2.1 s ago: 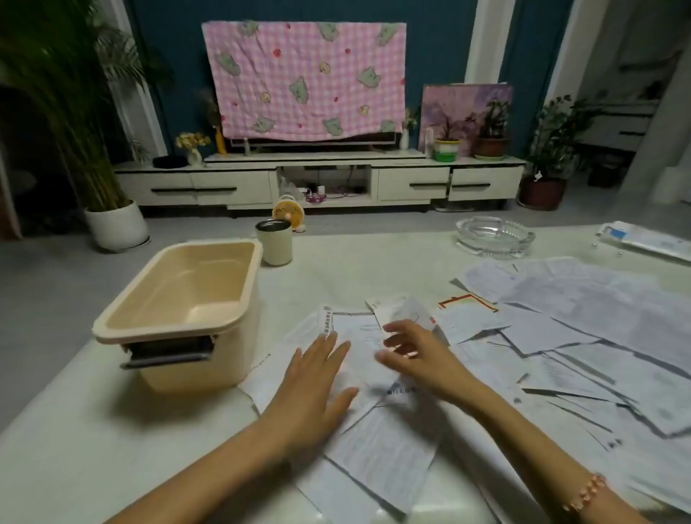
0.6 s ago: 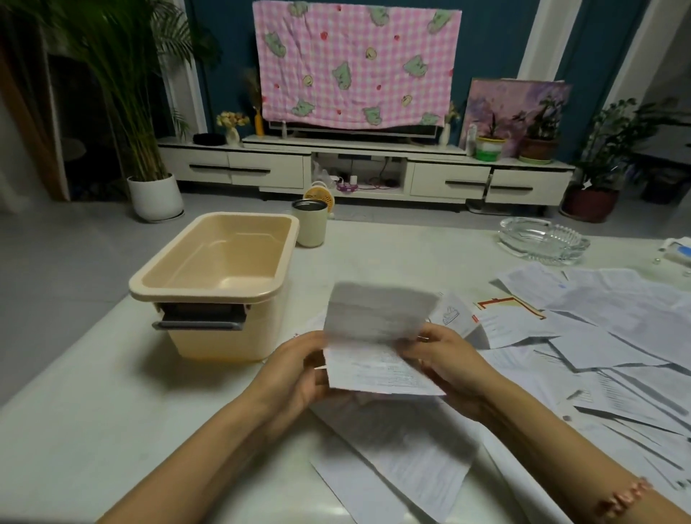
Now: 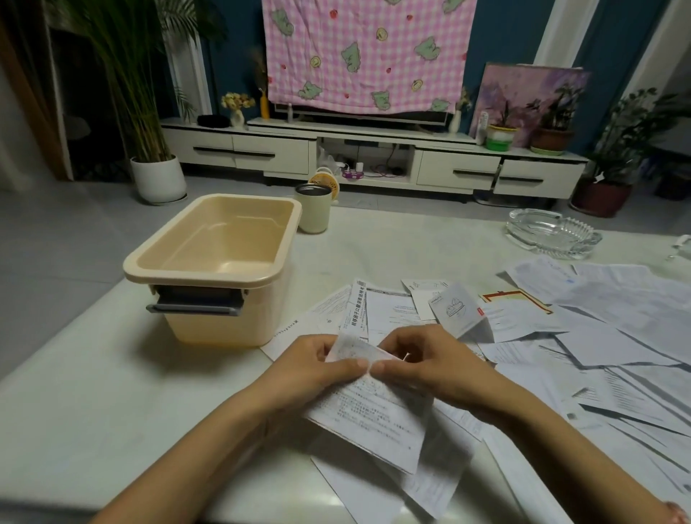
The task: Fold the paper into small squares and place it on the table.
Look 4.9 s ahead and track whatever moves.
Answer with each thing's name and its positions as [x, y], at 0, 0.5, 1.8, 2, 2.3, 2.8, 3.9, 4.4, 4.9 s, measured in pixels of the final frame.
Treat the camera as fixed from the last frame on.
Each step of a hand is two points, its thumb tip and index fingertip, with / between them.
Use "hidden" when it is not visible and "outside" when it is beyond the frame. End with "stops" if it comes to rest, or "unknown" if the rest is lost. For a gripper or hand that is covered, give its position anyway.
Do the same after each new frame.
beige plastic bin: [219, 268] [219, 268] [219, 268] [219, 268] [199, 239] stops
white printed leaflet: [373, 402] [370, 334] [352, 334] [351, 325] [323, 316] [267, 313] [192, 332] stops
white leaflet with blank back: [391, 313] [391, 313] [391, 313] [391, 313] [391, 313] [391, 313] [391, 313] [389, 339] [373, 325]
left hand: [367, 359]/[371, 357] [345, 334]/[364, 331] [314, 311]/[331, 320] [284, 303]/[288, 310] [259, 289]/[259, 295] [253, 301]/[263, 313] [235, 334]/[243, 288] [340, 337]/[336, 305] [365, 308]/[356, 305]
right hand: [366, 363]/[371, 361] [390, 338]/[373, 324] [351, 340]/[356, 349] [358, 329]/[357, 343] [330, 318]/[329, 305] [270, 315]/[276, 315] [324, 329]/[309, 317] [377, 402]/[383, 331] [392, 320]/[374, 338]

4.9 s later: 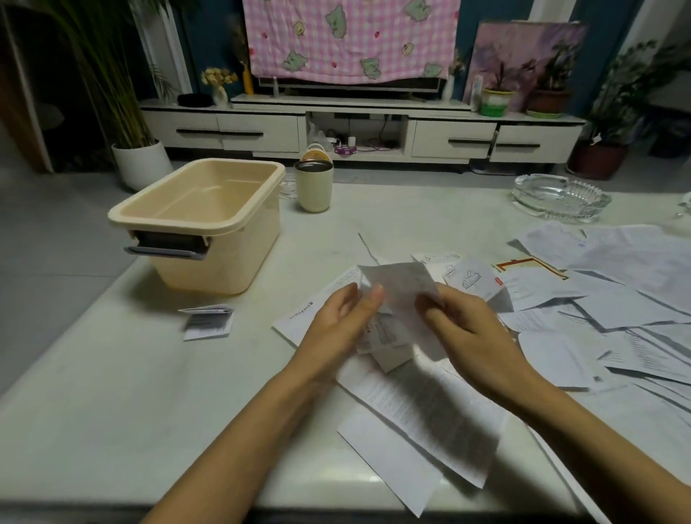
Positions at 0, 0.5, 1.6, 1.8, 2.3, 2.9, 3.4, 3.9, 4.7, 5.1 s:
white leaflet with blank back: [403, 303] [388, 325] [391, 339] [382, 333] [388, 335] [386, 325] [371, 330] [287, 316] [230, 323] [251, 359]
left hand: [393, 285]/[376, 283] [372, 300]/[393, 298] [384, 326]/[392, 319] [372, 324]/[373, 312] [375, 328]/[377, 328] [369, 293]/[366, 298] [355, 288]/[340, 330] [209, 289]/[208, 276] [205, 317]/[215, 303] [236, 340]/[245, 323]
right hand: [420, 296]/[405, 316] [409, 298]/[410, 274] [413, 314]/[403, 323] [410, 293]/[398, 291] [397, 323]/[405, 294] [385, 325]/[385, 323] [373, 323]/[377, 328] [296, 320]/[303, 326] [227, 316]/[242, 306] [238, 336]/[243, 338]

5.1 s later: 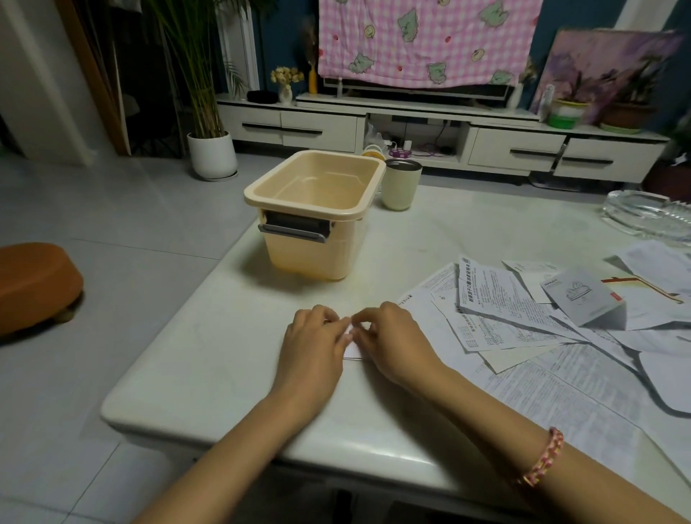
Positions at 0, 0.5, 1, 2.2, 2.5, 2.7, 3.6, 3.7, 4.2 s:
white leaflet with blank back: [352, 344] [361, 341] [343, 302] stops
white leaflet with bold heading: [503, 296] [503, 296] [503, 296] [484, 304] [508, 320] [514, 335] [465, 337] [454, 338] [461, 337]
left hand: [350, 322]/[353, 308] [359, 338]/[343, 301] [463, 337]/[451, 330] [482, 306]/[499, 304] [501, 310]/[523, 309] [508, 322]/[528, 326] [448, 328]/[456, 320] [442, 321]/[454, 318] [465, 314]/[464, 310]
right hand: [350, 319]/[349, 322] [373, 342]/[356, 318] [493, 351]/[482, 323] [536, 331]/[522, 332] [548, 315]/[544, 308] [525, 342]/[508, 326] [500, 323]/[485, 330] [483, 325]/[470, 338] [461, 343]/[465, 353]

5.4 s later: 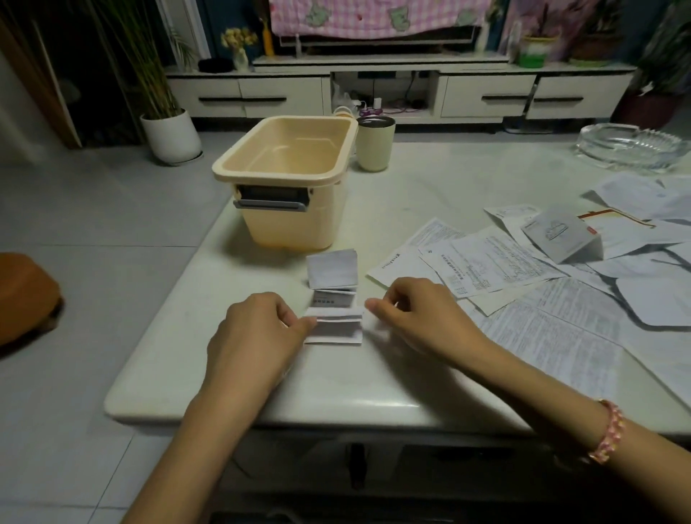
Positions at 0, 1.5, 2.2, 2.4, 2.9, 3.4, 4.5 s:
white leaflet with dense text: [480, 263] [466, 264] [478, 307] [484, 327] [473, 321] [477, 302] [440, 319]
left hand: [315, 308]/[297, 325] [520, 250]/[533, 252] [521, 301]/[545, 294] [480, 313]/[529, 303] [503, 308]/[508, 308] [514, 274]/[501, 264] [441, 302]/[443, 303]
right hand: [365, 295]/[387, 311] [543, 281]/[518, 259] [533, 312]/[516, 294] [535, 313]/[553, 304] [548, 294]/[539, 296] [504, 291]/[495, 278] [479, 315]/[471, 310]

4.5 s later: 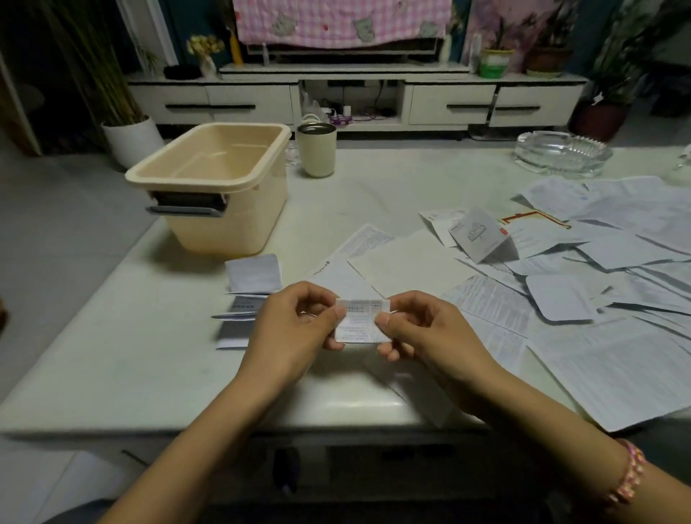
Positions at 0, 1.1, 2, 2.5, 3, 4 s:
white leaflet with dense text: [362, 321] [245, 323] [250, 318] stops
cream printed leaflet: [410, 267] [410, 267] [410, 255] [415, 259] [418, 287] [420, 309]
left hand: [343, 304]/[343, 304] [256, 348]/[259, 316] [383, 282]/[386, 274] [414, 246]/[430, 249] [413, 269]/[423, 260] [405, 293]/[412, 285]
right hand: [379, 315]/[375, 311] [279, 311]/[283, 301] [415, 280]/[405, 270] [438, 259]/[420, 250] [435, 270]/[430, 260] [444, 288]/[438, 299]

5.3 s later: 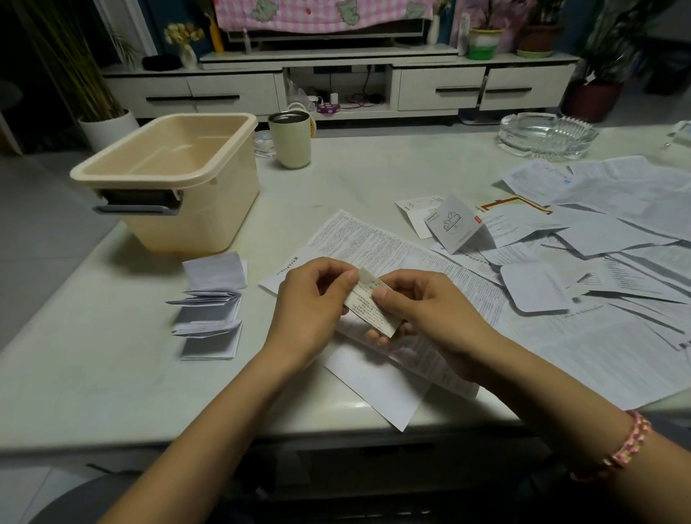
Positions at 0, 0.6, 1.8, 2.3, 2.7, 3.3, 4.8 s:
cream printed leaflet: [373, 303] [366, 293] [218, 335] [221, 316] [200, 319] stops
large white printed sheet: [389, 265] [389, 265] [389, 265] [389, 265] [389, 265] [409, 195] [446, 279]
left hand: [356, 270]/[364, 274] [346, 263]/[349, 277] [159, 330]/[169, 326] [186, 328]/[201, 314] [297, 296]/[307, 282] [318, 233]/[312, 233] [407, 274]/[417, 274]
right hand: [372, 289]/[362, 299] [366, 273]/[376, 292] [229, 322]/[248, 338] [268, 301]/[278, 307] [339, 335]/[354, 291] [433, 210]/[417, 228] [474, 264]/[464, 253]

